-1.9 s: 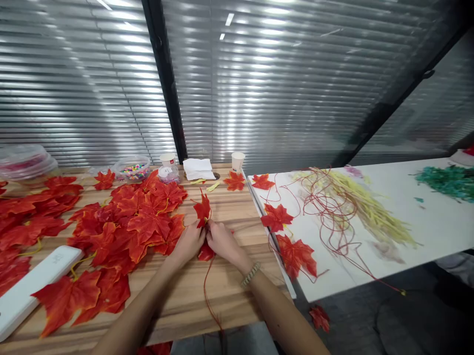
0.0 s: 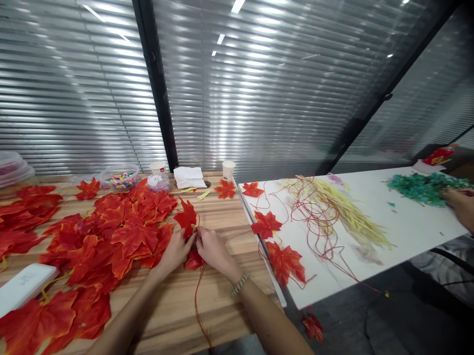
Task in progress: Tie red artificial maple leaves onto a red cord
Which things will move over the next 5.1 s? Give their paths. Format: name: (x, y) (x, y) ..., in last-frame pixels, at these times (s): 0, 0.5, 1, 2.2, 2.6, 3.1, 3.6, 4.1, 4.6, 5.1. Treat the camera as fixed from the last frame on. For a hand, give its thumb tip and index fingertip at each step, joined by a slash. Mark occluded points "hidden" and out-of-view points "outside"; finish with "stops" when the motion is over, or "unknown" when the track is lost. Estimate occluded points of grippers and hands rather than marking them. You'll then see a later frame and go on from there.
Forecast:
small red maple leaf: (186, 217) (178, 205) (177, 205) (168, 197) (181, 200) (184, 206) (182, 207) (180, 207) (194, 205) (192, 207)
large red maple leaf: (194, 258) (182, 254) (186, 254) (177, 247) (183, 250) (186, 251) (189, 255) (185, 261) (185, 266) (187, 261)
red cord: (196, 296) (198, 293) (199, 286) (204, 284) (205, 280) (206, 278) (206, 275) (205, 278) (206, 280) (208, 274)
left hand: (196, 233)/(195, 238) (190, 223)/(186, 229) (190, 224)/(187, 227) (178, 217)/(178, 222) (188, 222)/(188, 230) (194, 225)/(194, 233) (194, 229)/(195, 227) (189, 231)/(189, 231) (187, 235)/(187, 235) unknown
right hand: (200, 238)/(195, 234) (190, 235)/(186, 231) (188, 238)/(188, 234) (196, 232)/(193, 232) (198, 232)/(195, 233) (198, 231)/(193, 234) (198, 233)/(194, 235) (196, 238)/(191, 239) (200, 236)/(195, 235) (201, 231)/(198, 234)

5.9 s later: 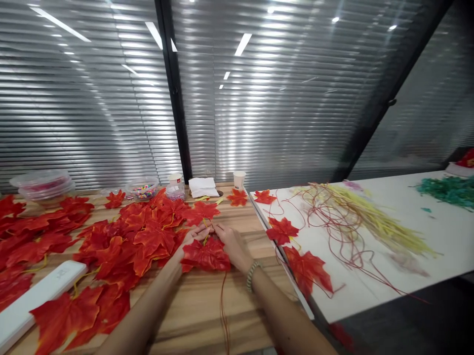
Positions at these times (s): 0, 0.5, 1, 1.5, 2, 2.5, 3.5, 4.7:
small red maple leaf: (203, 212) (194, 216) (185, 213) (175, 209) (196, 206) (183, 204) (191, 210) hidden
large red maple leaf: (206, 255) (205, 252) (195, 253) (183, 255) (198, 255) (197, 249) (206, 255) (212, 253)
red cord: (222, 294) (221, 295) (222, 288) (226, 277) (221, 283) (223, 286) (267, 286) (270, 283)
right hand: (216, 237)/(212, 235) (215, 239)/(210, 238) (215, 234)/(211, 236) (221, 218)/(217, 218) (216, 225)/(211, 225) (215, 228)/(209, 227) (215, 235)/(207, 231) (209, 236)/(201, 232)

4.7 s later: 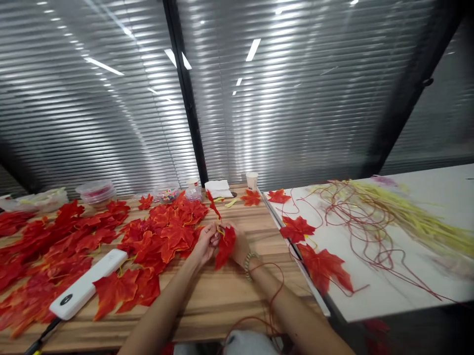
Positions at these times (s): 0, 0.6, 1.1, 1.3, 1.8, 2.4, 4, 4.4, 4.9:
small red maple leaf: hidden (206, 201) (204, 215) (214, 219) (233, 205) (250, 201) (213, 211) (211, 207) (188, 210)
large red maple leaf: (225, 247) (206, 252) (211, 262) (214, 268) (232, 254) (225, 231) (222, 259) (218, 239) (204, 244)
red cord: (280, 276) (278, 258) (264, 258) (271, 262) (283, 265) (287, 263) (285, 266) (280, 259) (269, 262)
right hand: (222, 231)/(214, 228) (224, 216)/(222, 211) (218, 235)/(209, 231) (216, 236)/(213, 240) (232, 222)/(229, 227) (248, 210)/(245, 212) (230, 228)/(221, 226) (222, 234)/(219, 232) (219, 238)/(212, 236)

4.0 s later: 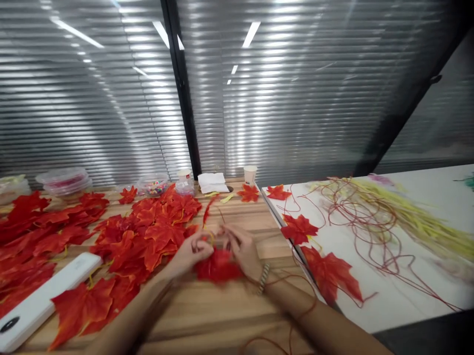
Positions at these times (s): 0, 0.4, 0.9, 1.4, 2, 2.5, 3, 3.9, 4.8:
small red maple leaf: (209, 208) (206, 203) (178, 206) (189, 220) (199, 196) (206, 195) (222, 213) (214, 212) (216, 212)
large red maple leaf: (218, 266) (213, 241) (197, 247) (196, 278) (212, 257) (200, 255) (227, 278) (225, 271) (227, 271)
red cord: (295, 276) (287, 266) (275, 270) (273, 269) (275, 268) (268, 268) (270, 311) (262, 316) (265, 316)
left hand: (215, 245)/(212, 236) (207, 235)/(204, 233) (196, 229)/(193, 227) (192, 227)/(200, 241) (210, 212)/(209, 219) (211, 210)/(211, 219) (226, 232)/(224, 240) (219, 229)/(220, 225) (222, 233)/(223, 229)
right hand: (229, 229)/(218, 225) (219, 235)/(215, 233) (216, 240)/(206, 238) (215, 240)/(208, 240) (217, 245)/(210, 245) (212, 247)/(206, 251) (219, 233)/(215, 236) (222, 231)/(218, 237) (222, 230)/(220, 240)

